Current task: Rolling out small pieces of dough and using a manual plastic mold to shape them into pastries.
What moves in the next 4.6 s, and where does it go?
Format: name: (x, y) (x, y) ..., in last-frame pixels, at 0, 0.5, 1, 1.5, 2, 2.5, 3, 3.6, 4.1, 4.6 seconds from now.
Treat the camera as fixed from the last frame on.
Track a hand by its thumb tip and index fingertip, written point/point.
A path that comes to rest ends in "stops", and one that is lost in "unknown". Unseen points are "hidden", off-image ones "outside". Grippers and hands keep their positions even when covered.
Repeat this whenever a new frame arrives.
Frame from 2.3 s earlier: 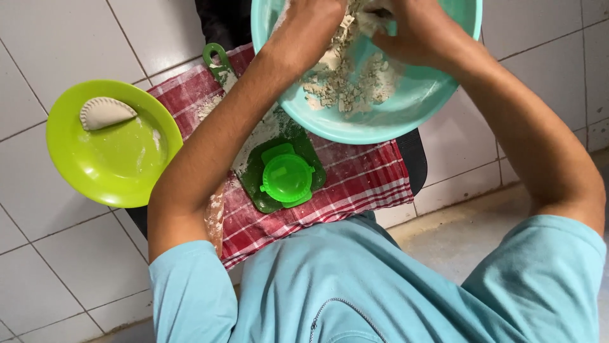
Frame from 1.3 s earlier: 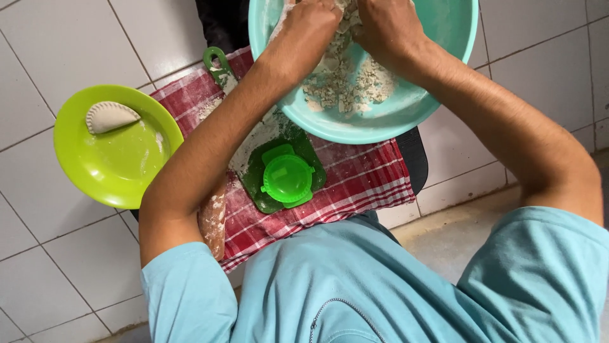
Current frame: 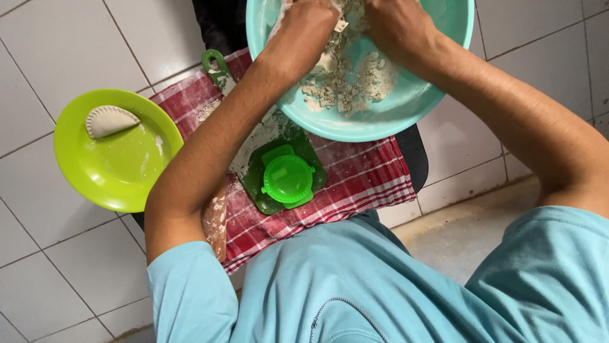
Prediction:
lump of pale dough: hidden hidden hidden (378, 13) (378, 28) (278, 158) (212, 215) (200, 202) (169, 228) (187, 212)
green plastic pastry mold: (287, 178) (287, 178) (287, 178) (287, 178) (287, 178) (287, 178) (287, 178) (268, 183) (272, 153) (191, 87)
left hand: (314, 30)/(320, 30) (308, 30)/(321, 31) (314, 24)/(327, 17) (308, 38)/(319, 27) unknown

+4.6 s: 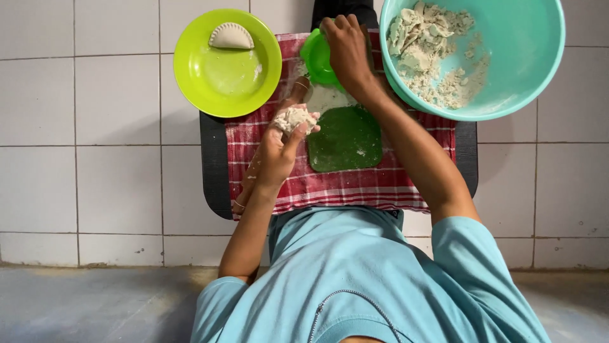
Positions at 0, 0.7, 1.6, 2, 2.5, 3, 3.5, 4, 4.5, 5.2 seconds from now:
lump of pale dough: (297, 120) (341, 101) (358, 105) (360, 106) (362, 106) (364, 106) (364, 112) (355, 120) stops
green plastic pastry mold: (321, 57) (331, 67) stops
left hand: (306, 129)/(302, 108) (349, 101)/(348, 89) (372, 108)/(362, 75) (357, 98)/(363, 69) (373, 112)/(369, 76) (358, 97)/(367, 82) (364, 103)/(373, 86) (358, 111)/(369, 95) (351, 110)/(354, 85) (346, 109)/(356, 93)
right hand: (331, 32)/(326, 27) (374, 100)/(351, 93) (383, 96)/(350, 117) (382, 93)/(358, 112) (391, 89)/(352, 97) (379, 95)/(350, 105) (380, 95)/(359, 105) (353, 122)/(344, 114) (363, 111)/(346, 105) (356, 111)/(343, 111)

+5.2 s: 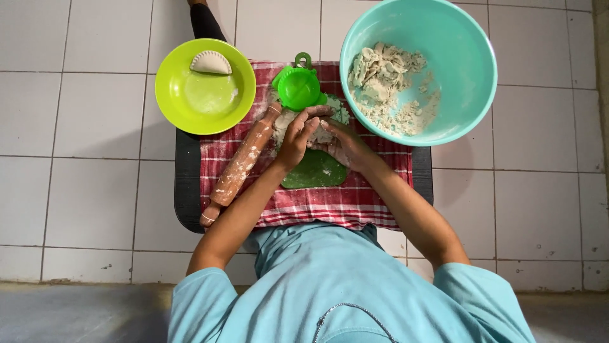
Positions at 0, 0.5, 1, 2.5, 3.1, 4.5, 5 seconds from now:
left hand: (316, 118)/(325, 106) (321, 119)/(330, 109) (324, 121)/(332, 111) (321, 109)/(322, 95) (335, 122)/(336, 106) (320, 116)/(324, 134) (317, 118)/(332, 116)
right hand: (325, 122)/(314, 123) (330, 121)/(316, 121) (331, 122)/(316, 123) (324, 113)/(316, 111) (341, 108)/(321, 118) (333, 121)/(319, 124) (329, 128)/(314, 135)

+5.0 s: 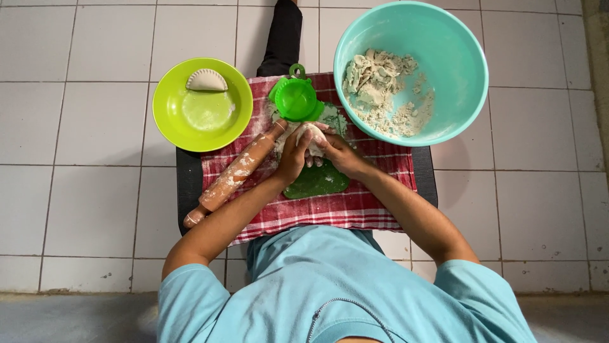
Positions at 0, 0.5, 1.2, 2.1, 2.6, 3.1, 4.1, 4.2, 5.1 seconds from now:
right hand: (319, 137)/(305, 145) (322, 132)/(310, 141) (309, 155)/(310, 159) (304, 160)/(312, 160) (310, 151)/(314, 160) (309, 152)/(313, 158) (311, 158)/(319, 165) (309, 159)/(318, 166) (324, 165)/(317, 152)

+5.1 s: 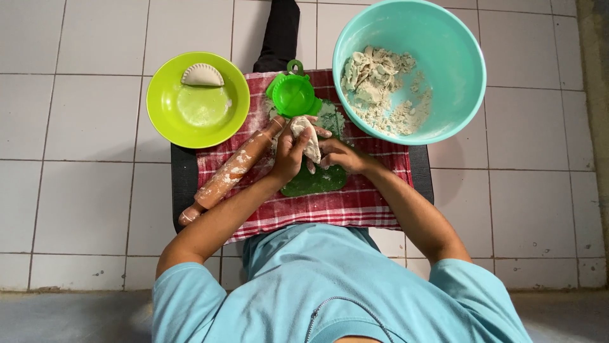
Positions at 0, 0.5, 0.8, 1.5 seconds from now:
right hand: (320, 162)/(314, 149) (314, 161)/(307, 154) (314, 154)/(312, 155) (311, 152)/(317, 160)

